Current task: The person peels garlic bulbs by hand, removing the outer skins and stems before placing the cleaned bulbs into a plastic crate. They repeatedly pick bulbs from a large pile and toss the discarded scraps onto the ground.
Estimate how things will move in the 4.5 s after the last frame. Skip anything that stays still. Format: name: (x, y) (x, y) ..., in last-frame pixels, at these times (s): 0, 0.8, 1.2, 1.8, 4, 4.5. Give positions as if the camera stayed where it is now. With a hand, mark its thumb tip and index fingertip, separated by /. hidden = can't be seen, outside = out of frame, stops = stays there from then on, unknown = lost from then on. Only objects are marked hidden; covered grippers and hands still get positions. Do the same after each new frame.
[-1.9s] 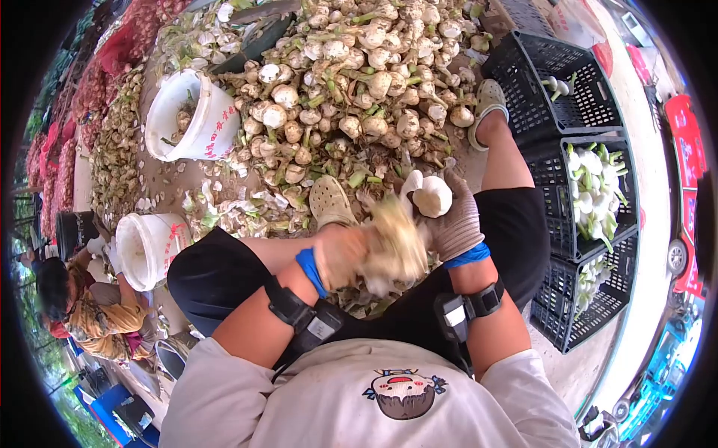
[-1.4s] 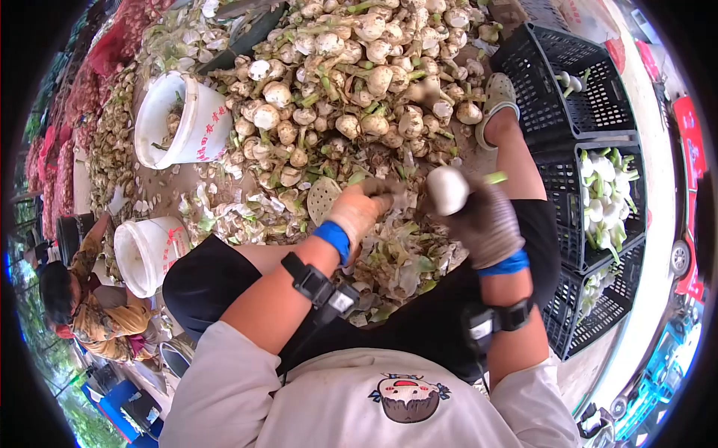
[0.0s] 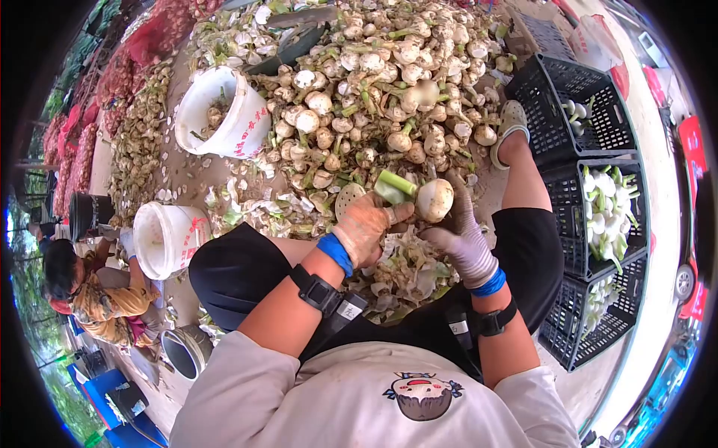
garlic bulb with green stem: (433, 199) (437, 222) (449, 208) hidden hidden hidden
garlic bulb with thin stem: hidden hidden hidden hidden (406, 212) (393, 194)
left hand: (416, 220)/(412, 202) (410, 224)/(416, 218) (412, 268)/(417, 262) (391, 160)/(393, 147) (390, 212)/(398, 200) (403, 226)/(415, 203)
right hand: (436, 220)/(440, 182) (448, 193)/(433, 191) (471, 180)/(449, 183) (420, 199)/(430, 155) (457, 192)/(437, 184) (430, 201)/(438, 202)

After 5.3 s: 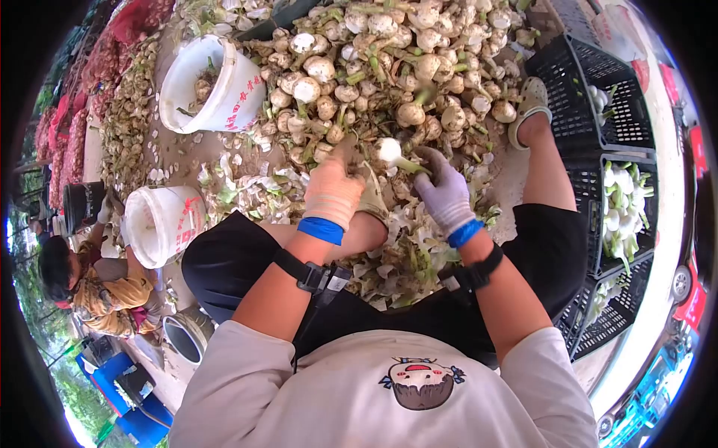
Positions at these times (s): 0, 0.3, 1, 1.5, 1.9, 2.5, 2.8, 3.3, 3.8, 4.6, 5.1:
garlic bulb with thin stem: (388, 151) (425, 177) (444, 201) (439, 213) (437, 215) (439, 223) (440, 222) (446, 225) (510, 176) hidden hidden
garlic bulb with thick green stem: (411, 114) (411, 114) (411, 114) (411, 114) (411, 114) (411, 114) (411, 114) (411, 114) (411, 114) (447, 160) (456, 218)
left hand: (361, 176)/(353, 141) (401, 190)/(395, 147) (424, 209)/(443, 162) (401, 198)/(413, 175) (423, 227)/(430, 193) (422, 223)/(430, 193) (417, 216)/(434, 196) (423, 200)/(434, 179) (400, 175)/(403, 158) (448, 168)/(449, 154) (431, 202)/(434, 188)
right hand: (418, 173)/(417, 159) (433, 209)/(436, 200) (457, 228)/(462, 216) (460, 236)/(460, 224) (457, 240)/(453, 226) (458, 239)/(458, 231) (455, 243)/(452, 232) (472, 260)/(467, 249) (530, 206)/(543, 199) (443, 171)/(469, 139) (465, 232)/(464, 181)

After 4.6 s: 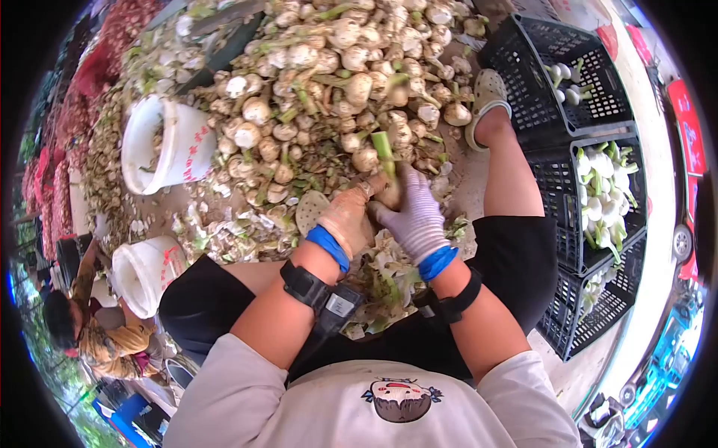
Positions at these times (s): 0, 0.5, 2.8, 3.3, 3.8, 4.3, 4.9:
garlic bulb with thick green stem: (388, 188) (376, 285) (456, 247) (597, 109) hidden hidden hidden
garlic bulb with long green stem: (366, 159) (366, 159) (366, 159) (369, 161) (390, 194) (389, 260) (416, 266)
left hand: (390, 196)/(391, 180) (357, 249)/(359, 233) (371, 341)/(391, 304) (362, 194)/(380, 168) (386, 207)/(398, 191) (356, 246)/(358, 233) (360, 273)/(369, 256)
right hand: (376, 206)/(403, 164) (384, 285)/(388, 222) (469, 215)/(442, 207) (558, 148)/(526, 131) (387, 209)/(412, 156) (399, 274)/(381, 222) (447, 234)/(412, 228)

